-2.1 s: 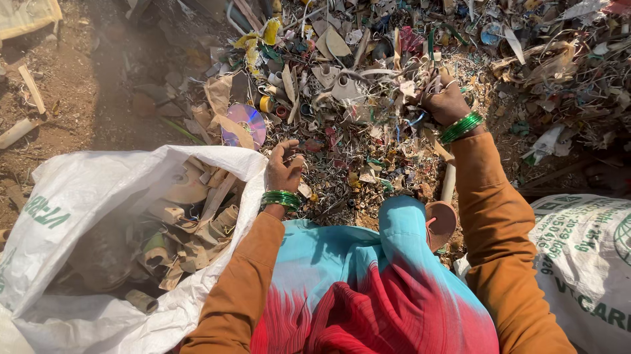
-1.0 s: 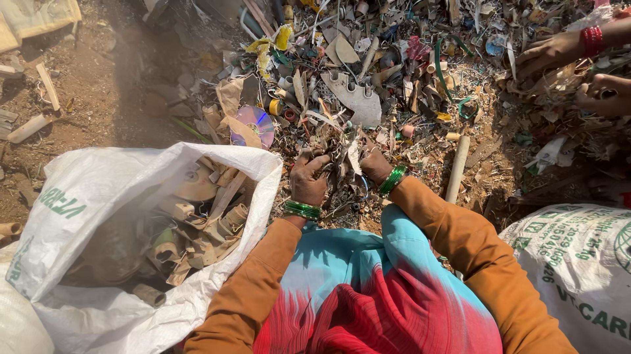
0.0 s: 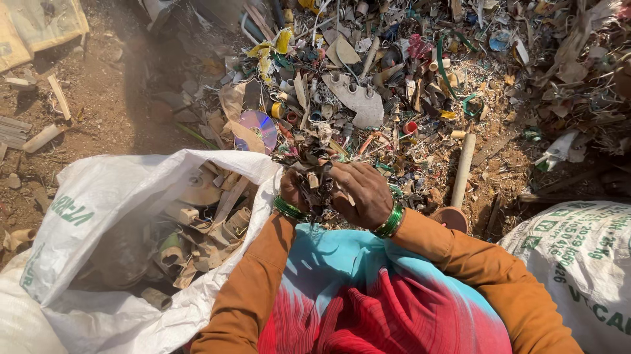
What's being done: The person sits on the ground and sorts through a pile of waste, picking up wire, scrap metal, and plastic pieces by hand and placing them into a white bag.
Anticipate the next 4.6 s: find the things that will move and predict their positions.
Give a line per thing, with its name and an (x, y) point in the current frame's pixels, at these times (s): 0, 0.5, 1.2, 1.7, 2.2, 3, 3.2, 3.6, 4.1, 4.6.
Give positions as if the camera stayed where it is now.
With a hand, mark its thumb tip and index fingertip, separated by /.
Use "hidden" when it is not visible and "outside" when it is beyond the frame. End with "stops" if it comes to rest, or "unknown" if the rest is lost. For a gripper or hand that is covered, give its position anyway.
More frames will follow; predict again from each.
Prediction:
tangled bundle of wire and scraps: (314, 175) (325, 190) (329, 172) (323, 170) (313, 162) (310, 163) (310, 163) (294, 158) (274, 155) (274, 153)
green plastic strap: (443, 67) (443, 67) (443, 67) (443, 67) (445, 59) (437, 90) (435, 106) (391, 58) (347, 104) (346, 70)
left hand: (298, 166)/(315, 162) (301, 172)/(311, 177) (304, 159)/(313, 158) (325, 169)/(327, 164) (319, 165)/(323, 163) (319, 165)/(323, 164) (319, 165)/(322, 164) (309, 159)/(314, 157) (291, 150)/(293, 144) (290, 150)/(289, 142)
right hand: (335, 190)/(327, 166) (348, 151)/(346, 142) (362, 153)/(363, 138) (347, 170)/(344, 149) (442, 84)/(456, 64) (447, 103)/(459, 97) (447, 94)/(457, 95) (421, 54)/(421, 51) (373, 145)/(361, 136) (358, 103)/(356, 91)

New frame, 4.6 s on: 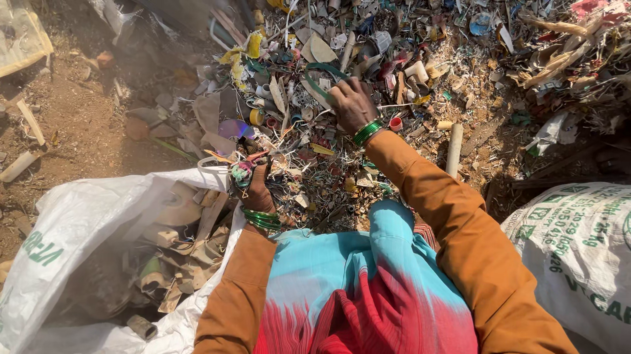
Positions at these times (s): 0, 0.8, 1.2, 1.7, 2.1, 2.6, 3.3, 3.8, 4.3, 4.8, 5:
tangled bundle of wire and scraps: (246, 170) (239, 169) (220, 168) (233, 163) (243, 167) (237, 173) (240, 175) (235, 175) stops
green plastic strap: (314, 75) (310, 115) (322, 95) (266, 121) hidden hidden (298, 117) (306, 94) (328, 60) (311, 58) (379, 57)
left hand: (263, 165)/(262, 157) (254, 163)/(252, 156) (251, 171)/(253, 161) (247, 171)/(251, 159) (266, 167)/(266, 156) (255, 172)/(251, 161) (256, 170)/(254, 159) (251, 173)/(255, 162) (253, 174)/(254, 163) (248, 168)/(247, 156) (247, 169)/(245, 158)
right hand: (334, 105)/(331, 93) (356, 130)/(336, 125) (348, 136)/(342, 129) (303, 163)/(298, 155) (343, 202)/(333, 195) (317, 161)/(306, 154) (315, 161)/(321, 155) (332, 135)/(320, 127) (318, 110)/(319, 98) (341, 107)/(329, 94) (355, 98)/(347, 79)

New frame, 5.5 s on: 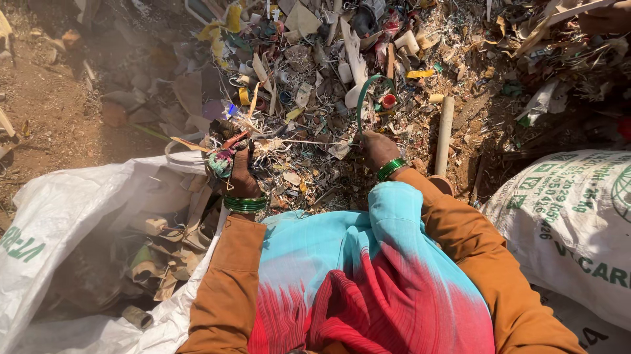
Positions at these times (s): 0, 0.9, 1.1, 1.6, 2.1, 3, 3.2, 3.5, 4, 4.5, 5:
tangled bundle of wire and scraps: (227, 152) (249, 148) (255, 148) (258, 148) (259, 148) (257, 148) (259, 149) (258, 147) (254, 151) (253, 152) (244, 150)
green plastic strap: (367, 87) (506, 32) (414, 83) (440, 83) (378, 91) (394, 80) (397, 65) (422, 64) (365, 110) (365, 111) (324, 135)
left hand: (241, 145)/(244, 134) (267, 146)/(266, 136) (273, 149)/(273, 137) (276, 150)/(276, 140) (277, 148)/(276, 138) (275, 150)/(276, 141) (277, 150)/(276, 141) (276, 149)/(275, 141) (272, 151)/(272, 142) (270, 153)/(268, 143) (264, 150)/(264, 140)
right hand: (366, 143)/(360, 138) (445, 99)/(443, 90) (409, 148)/(403, 125) (417, 129)/(420, 122) (398, 136)/(380, 125) (385, 135)/(382, 124) (394, 114)/(383, 100) (399, 123)/(398, 117) (375, 157)/(367, 149) (376, 155)/(367, 147) (349, 178)/(331, 170)

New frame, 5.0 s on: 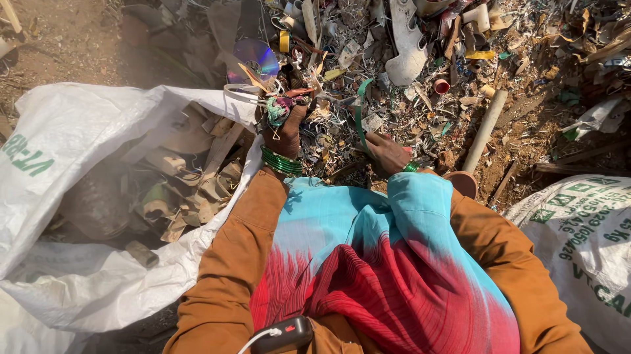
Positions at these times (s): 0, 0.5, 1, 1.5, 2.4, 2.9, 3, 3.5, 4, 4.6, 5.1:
tangled bundle of wire and scraps: (282, 100) (261, 101) (259, 96) (263, 92) (420, 39) outside outside outside outside outside outside
green plastic strap: (360, 106) (370, 86) (319, 73) (313, 72) outside outside outside outside outside outside outside
left hand: (303, 105)/(305, 95) (281, 98)/(285, 89) (281, 91)/(282, 79) (285, 94)/(285, 83) (444, 51)/(441, 10) unknown
right hand: (374, 157)/(357, 145) (364, 134)/(361, 121) (336, 126)/(327, 116) (339, 138)/(332, 127) (413, 100)/(424, 91) outside outside outside outside outside outside

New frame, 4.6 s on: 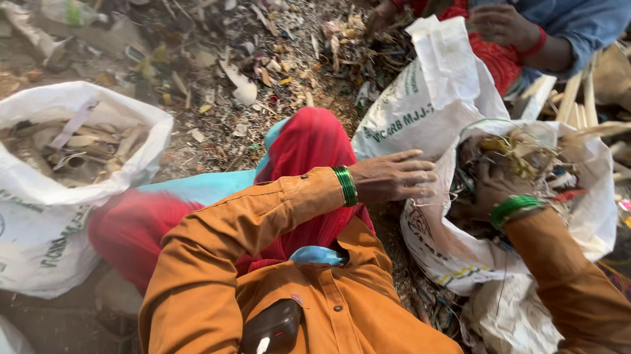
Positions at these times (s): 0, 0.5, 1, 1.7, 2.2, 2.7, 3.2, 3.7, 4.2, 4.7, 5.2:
tangled bundle of wire and scraps: (503, 162) (500, 179) hidden hidden hidden hidden hidden hidden hidden hidden hidden
green plastic strap: (467, 138) (471, 150) hidden hidden hidden hidden hidden hidden hidden hidden hidden
flat grey notched plastic piece: (240, 85) (240, 85) (240, 85) (237, 100) (229, 138) (230, 127) (238, 153) (227, 185) (240, 172) (242, 167) (244, 173)
grey threaded pipe fitting: hidden hidden hidden (242, 73) (242, 73) (242, 73) (244, 72) (232, 132) (212, 120) (209, 118) (214, 124)
left hand: (408, 195)/(430, 194) (216, 101)/(217, 94) (226, 162)/(223, 157) (213, 167)/(215, 153) (225, 145)/(219, 139) (219, 125)/(219, 123) (211, 131)/(214, 136) (236, 144)/(226, 126) (222, 126)/(210, 117) stops
right hand: (459, 210)/(487, 150) (472, 226)/(496, 181) (333, 107)/(333, 74) (242, 119)/(237, 119) (231, 109)/(231, 105) (256, 121)/(255, 120) (248, 94)/(245, 72) (236, 131)/(232, 129) (251, 132)/(250, 131) (266, 125)/(264, 121) (258, 116)/(259, 110)

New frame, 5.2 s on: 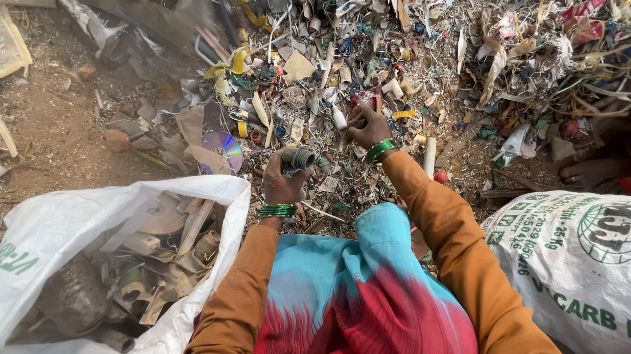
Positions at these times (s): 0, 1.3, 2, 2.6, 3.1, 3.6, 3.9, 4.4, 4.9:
flat grey notched plastic piece: (321, 211) (328, 212) (214, 217) stops
grey threaded pipe fitting: (299, 159) (300, 165) (173, 283) stops
small pink cap: hidden hidden hidden hidden hidden (339, 182) (325, 192) hidden hidden
left hand: (310, 168)/(292, 151) (307, 177)/(291, 158) (80, 297)/(70, 270) (324, 220)/(323, 201) (322, 206)/(322, 185) (331, 175)/(336, 176) (326, 176)/(332, 179) (337, 185)/(332, 180) (311, 164)/(319, 163)
right hand: (351, 129)/(354, 120) (342, 174)/(337, 155) (190, 224)/(180, 196) (387, 154)/(384, 146) (336, 201)/(331, 186) (351, 181)/(353, 166) (376, 129)/(382, 110) (364, 138)/(368, 130) (394, 116)/(395, 99)

